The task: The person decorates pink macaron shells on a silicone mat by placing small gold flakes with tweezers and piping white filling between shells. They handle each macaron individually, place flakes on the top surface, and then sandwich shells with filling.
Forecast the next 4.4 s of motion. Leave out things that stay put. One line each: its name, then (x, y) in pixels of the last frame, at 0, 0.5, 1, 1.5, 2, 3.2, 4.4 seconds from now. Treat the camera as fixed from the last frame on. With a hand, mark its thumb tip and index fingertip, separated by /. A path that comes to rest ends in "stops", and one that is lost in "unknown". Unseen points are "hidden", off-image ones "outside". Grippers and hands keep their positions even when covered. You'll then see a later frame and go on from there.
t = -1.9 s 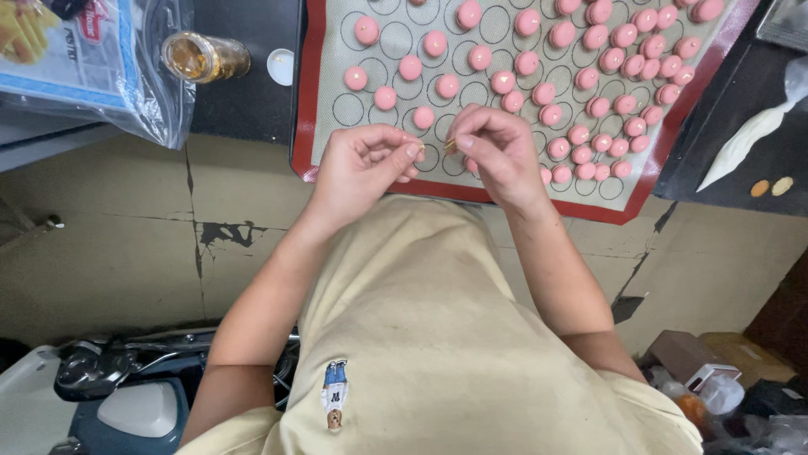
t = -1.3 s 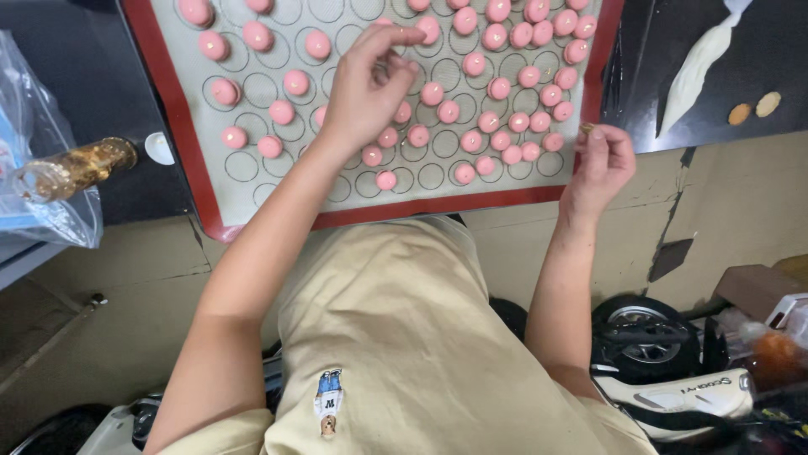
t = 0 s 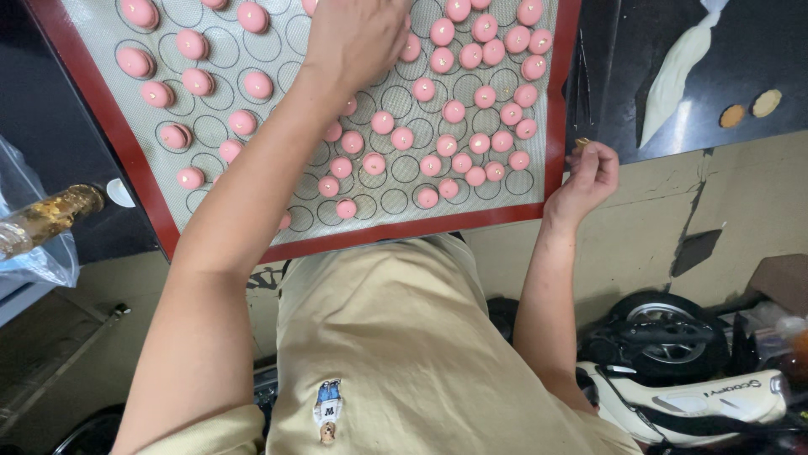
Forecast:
piece of gold leaf: (582, 143) (583, 143) (485, 199) (466, 206) (456, 209) (455, 196) (450, 224)
right hand: (595, 141)/(588, 142) (594, 144)/(588, 144) (495, 199)/(492, 194) (488, 210)/(482, 197) (469, 214)/(465, 203) (500, 171)/(481, 176) (474, 174)/(476, 160)

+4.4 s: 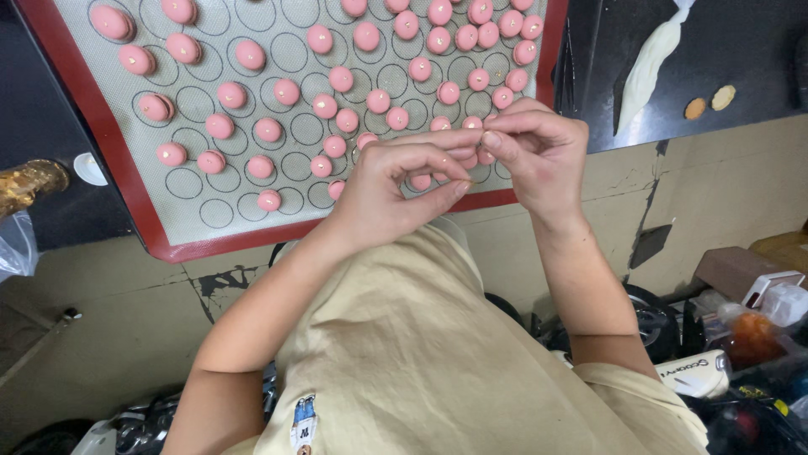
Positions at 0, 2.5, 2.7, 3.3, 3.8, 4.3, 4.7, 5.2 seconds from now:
piece of gold leaf: (468, 185) (414, 163) (411, 159) (404, 162) (424, 171) (418, 190) (409, 192) (390, 189)
left hand: (461, 187)/(467, 180) (409, 168)/(416, 159) (407, 164)/(412, 157) (397, 166)/(401, 157) (413, 174)/(421, 169) (408, 195)/(413, 185) (396, 197)/(401, 187) (377, 188)/(383, 182)

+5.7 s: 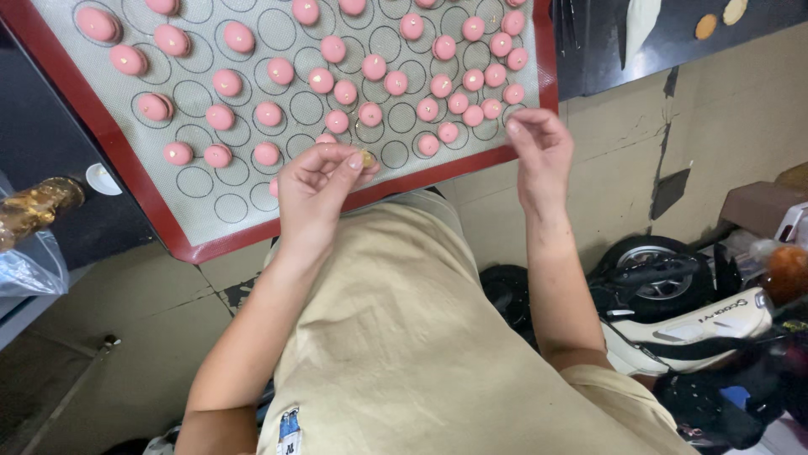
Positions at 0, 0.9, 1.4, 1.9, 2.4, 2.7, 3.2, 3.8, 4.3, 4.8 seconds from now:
piece of gold leaf: (366, 158) (263, 157) (204, 173) (206, 174) (188, 173) (183, 174) (191, 172) (214, 162) (217, 168) (220, 166)
piping bag of white filling: (641, 20) (641, 20) (641, 20) (641, 20) (641, 20) (641, 20) (638, 10) (601, 73) (577, 73) (570, 70)
left hand: (356, 158)/(362, 156) (250, 157)/(256, 155) (189, 175)/(198, 174) (189, 175)/(196, 174) (172, 175)/(180, 173) (167, 174)/(177, 173) (175, 175)/(182, 172) (202, 163)/(205, 161) (205, 168)/(208, 165) (210, 166)/(211, 164)
right hand: (512, 124)/(516, 115) (516, 122)/(538, 106) (543, 75)/(558, 66) (518, 110)/(518, 111) (532, 88)/(531, 95) (611, 43)/(602, 54) outside (613, 57)/(597, 53) (567, 53)/(544, 80) (557, 56)/(533, 82)

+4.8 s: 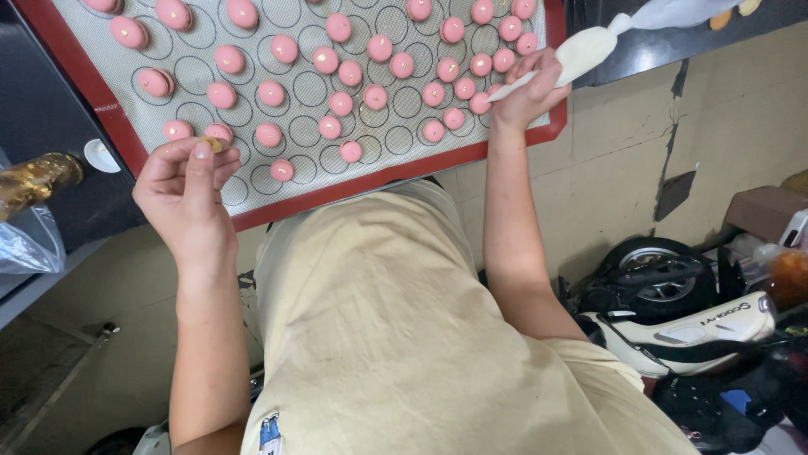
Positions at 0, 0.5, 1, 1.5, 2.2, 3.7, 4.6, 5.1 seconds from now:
piece of gold leaf: (213, 144) (228, 145) (331, 149) (347, 150) (335, 150) (334, 148) (324, 146) (319, 148)
piping bag of white filling: (574, 56) (637, 22) (603, 39) stops
left hand: (203, 144)/(205, 142) (218, 147)/(222, 141) (321, 150)/(327, 144) (336, 151)/(342, 145) (327, 152)/(331, 147) (325, 150)/(329, 145) (316, 150)/(318, 145) (310, 153)/(314, 147)
right hand: (562, 40)/(537, 68) outside/(632, 2) (518, 104)/(520, 102) (502, 122)/(501, 114) (484, 121)/(497, 106) (489, 121)/(493, 117) (484, 121)/(486, 120) (498, 112)/(496, 111)

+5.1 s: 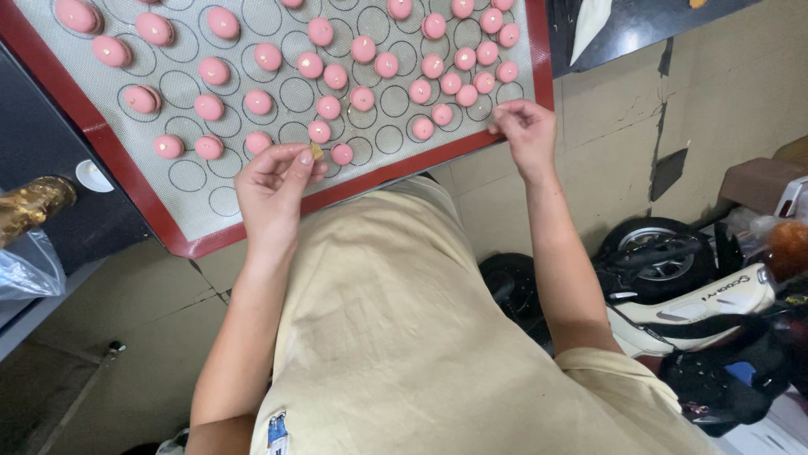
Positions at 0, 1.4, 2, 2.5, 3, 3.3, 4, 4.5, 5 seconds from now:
right hand: (492, 103)/(490, 102) (479, 117)/(480, 114) (497, 99)/(494, 101) (474, 97)/(474, 91) (475, 100)/(477, 92) (475, 91)/(482, 95) (472, 87)/(479, 99) stops

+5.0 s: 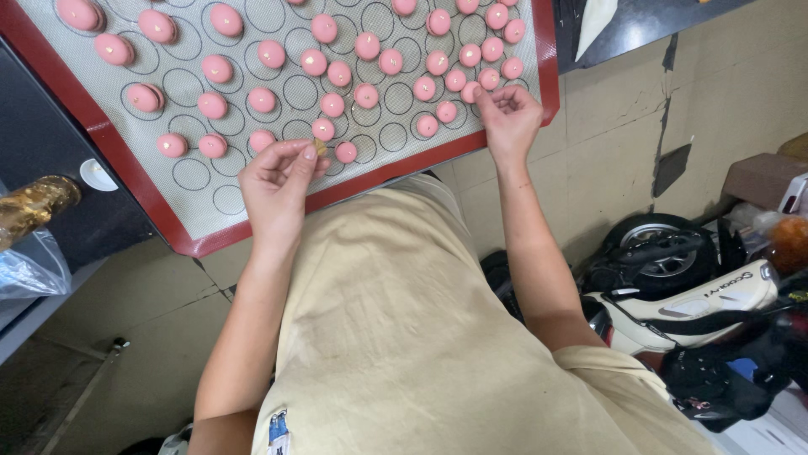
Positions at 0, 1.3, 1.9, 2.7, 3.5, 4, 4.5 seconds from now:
piece of gold leaf: (319, 148) (328, 153) (230, 160) outside hidden hidden hidden
clear jar of gold flakes: (35, 203) (35, 203) (35, 203) (35, 203) (35, 203) (35, 203) (49, 214)
white jar cap: (97, 174) (97, 174) (97, 174) (97, 174) (90, 177) outside outside
left hand: (311, 149)/(313, 145) (317, 157)/(322, 149) (224, 169)/(224, 158) outside outside outside (67, 224)/outside
right hand: (476, 78)/(486, 93) (466, 96)/(457, 88) (361, 142)/(354, 135) (347, 123)/(346, 118) (107, 191)/(54, 161) outside (19, 251)/outside

